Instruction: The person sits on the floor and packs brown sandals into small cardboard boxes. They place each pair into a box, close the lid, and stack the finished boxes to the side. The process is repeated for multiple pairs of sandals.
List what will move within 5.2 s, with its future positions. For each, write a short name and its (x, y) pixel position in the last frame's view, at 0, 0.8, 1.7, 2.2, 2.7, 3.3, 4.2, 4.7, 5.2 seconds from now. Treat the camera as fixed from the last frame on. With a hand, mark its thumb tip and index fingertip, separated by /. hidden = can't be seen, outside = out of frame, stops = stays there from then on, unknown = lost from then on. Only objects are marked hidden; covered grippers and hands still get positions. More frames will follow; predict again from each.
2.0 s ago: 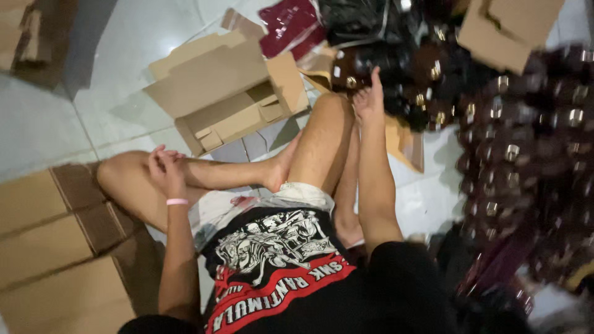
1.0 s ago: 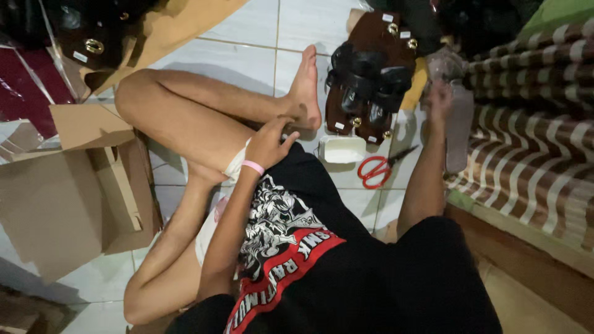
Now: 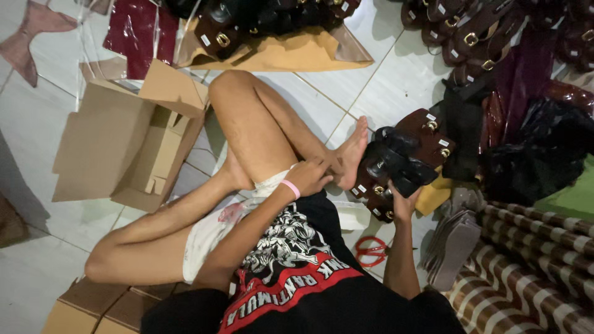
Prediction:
stack of brown sandals: (402, 165) (397, 122) (398, 115) (398, 115) (383, 98) (320, 84) stops
brown buckle sandal: hidden hidden hidden hidden hidden hidden outside (179, 145) (182, 116)
brown buckle sandal: hidden hidden hidden hidden hidden outside outside (224, 100) (236, 38)
left hand: (330, 179)/(328, 166) (386, 128)/(368, 110) (391, 120)/(373, 105) (389, 116)/(381, 120) (373, 123)/(368, 110) (324, 137)/(312, 130) (197, 162)/(193, 148) (140, 171)/(133, 158) (179, 141)/(156, 125)
right hand: (390, 183)/(419, 173) (403, 143)/(427, 116) (408, 138)/(416, 116) (406, 135)/(410, 111) (411, 113)/(403, 78) (343, 55)/(338, 20) outside (255, 69)/(241, 54) (280, 32)/(260, 8)

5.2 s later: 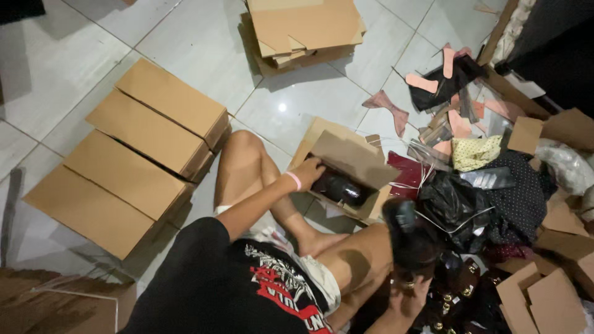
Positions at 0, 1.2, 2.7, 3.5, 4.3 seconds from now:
brown buckle sandal: (408, 241) (337, 186) (349, 181) (349, 181) hidden
left hand: (315, 180)/(328, 165) (313, 168)/(320, 164) (322, 155)/(323, 150) (331, 176)/(333, 141) (309, 189)/(314, 186)
right hand: (420, 277)/(428, 258) (355, 203)/(356, 194) (356, 197)/(366, 175) (355, 141)/(357, 122) (343, 215)/(333, 190)

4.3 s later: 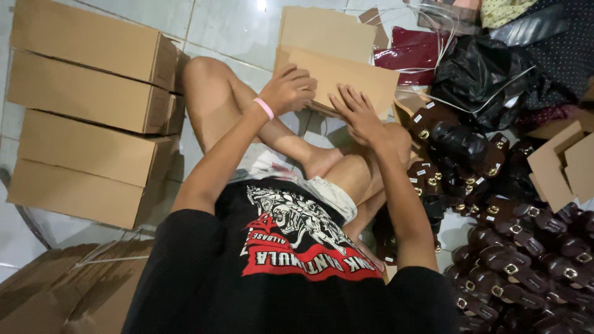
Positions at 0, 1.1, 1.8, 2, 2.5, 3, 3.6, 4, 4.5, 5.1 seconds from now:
cardboard shoe box: (339, 83) (336, 85) (319, 75) (267, 52) (114, 22) (95, 33) stops
cardboard shoe box: hidden hidden (374, 87) (374, 87) (374, 87) (338, 82) (344, 75) (333, 81) (342, 78) (349, 76)
left hand: (304, 102)/(308, 98) (300, 107)/(309, 101) (304, 97)/(287, 85) (288, 74)/(248, 69) (94, 23)/(54, 41) (306, 96)/(317, 86) (302, 81)/(292, 57) (301, 86)/(308, 63) (294, 87)/(301, 85) (293, 84)/(290, 81)
right hand: (349, 121)/(332, 96) (343, 124)/(332, 102) (331, 103)/(348, 53) (291, 96)/(304, 40) (324, 113)/(324, 99) (316, 131)/(316, 119) (352, 116)/(359, 101) (346, 86)/(360, 82) (345, 108)/(352, 93) (350, 86)/(366, 73)

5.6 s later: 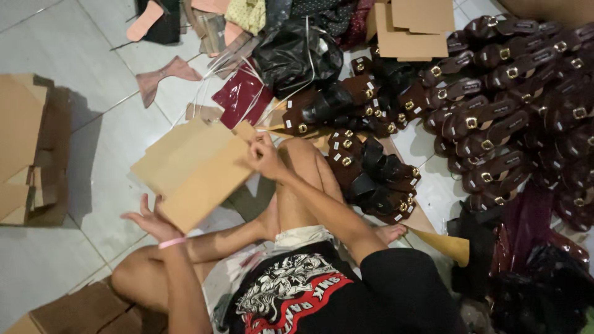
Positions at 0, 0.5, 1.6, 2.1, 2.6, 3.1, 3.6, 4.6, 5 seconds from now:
cardboard shoe box: (206, 186) (201, 168) (201, 168) (201, 168) (201, 168) (201, 168) (201, 168) (212, 173) (200, 172)
brown buckle sandal: hidden hidden (356, 76) (219, 165) (223, 171) (237, 166) (234, 178) hidden hidden
brown buckle sandal: hidden hidden (378, 108) (236, 163) (265, 142) (279, 142) (217, 164) (201, 181) (201, 181)
left hand: (133, 203)/(142, 188) (136, 195)/(139, 193) (198, 201)/(199, 192) (208, 182)/(193, 163) (233, 175)/(228, 143) (236, 175)/(241, 149) (221, 176)/(210, 157) (218, 190)/(201, 180) (197, 181)/(179, 157)
right hand: (236, 157)/(245, 146) (321, 116)/(332, 107) (410, 117)/(403, 105) (285, 116)/(277, 116) (315, 109)/(309, 113) (332, 114)/(325, 111) (286, 128)/(269, 127) (269, 130)/(263, 119) (265, 145)/(250, 117)

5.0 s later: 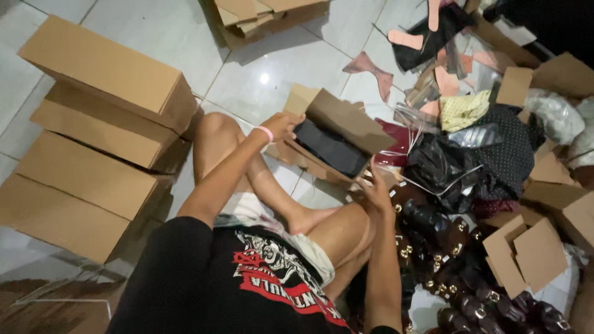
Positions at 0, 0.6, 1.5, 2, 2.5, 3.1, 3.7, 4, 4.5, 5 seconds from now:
cardboard shoe box: (334, 144) (335, 142) (318, 142) (320, 146) (321, 146) (287, 124) (101, 100) (82, 120) stops
left hand: (297, 134)/(312, 111) (295, 150)/(298, 116) (287, 141)/(285, 113) (290, 148)/(300, 139) (289, 148)/(304, 142) (297, 144)/(262, 128) (86, 119)/(76, 118) (179, 128)/(157, 122) (290, 155)/(300, 154) (284, 126)/(279, 109)
right hand: (354, 176)/(371, 152) (338, 169)/(365, 151) (314, 111)/(319, 92) (319, 170)/(310, 143) (321, 168)/(318, 148) (299, 167)/(322, 128) (289, 182)/(290, 166) (306, 185)/(309, 176) (293, 196)/(301, 181) (331, 169)/(336, 171)

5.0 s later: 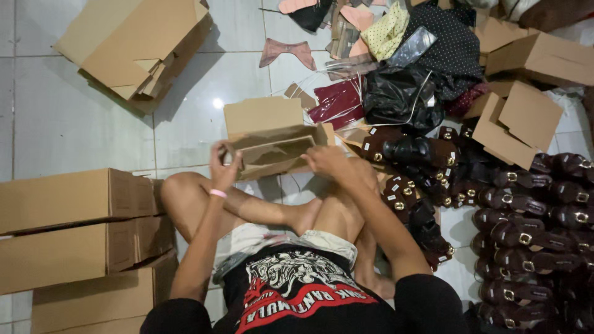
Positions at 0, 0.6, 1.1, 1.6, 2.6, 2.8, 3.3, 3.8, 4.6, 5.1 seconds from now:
cardboard shoe box: (277, 151) (281, 147) (283, 148) (281, 148) (287, 138) stops
brown buckle sandal: hidden hidden hidden hidden (446, 150) (446, 150) (463, 138) (414, 110) (294, 149) hidden
brown buckle sandal: hidden hidden hidden hidden (461, 183) (461, 183) (465, 180) (455, 153) (362, 143) (295, 146)
left hand: (241, 148)/(227, 137) (263, 159)/(266, 153) (262, 157)/(256, 144) (253, 145)/(249, 140) (178, 149)/(188, 148) (181, 149)/(187, 148) (203, 157)/(203, 155) (282, 142)/(288, 128) (282, 144)/(284, 134) (268, 157)/(271, 138)
right hand: (305, 158)/(311, 156) (303, 144)/(308, 126) (309, 154)/(305, 144) (297, 140)/(309, 120) (452, 193)/(444, 194) (461, 191)/(450, 187) (476, 204)/(473, 193) (473, 174)/(468, 167) (394, 156)/(396, 147) (337, 149)/(323, 134)

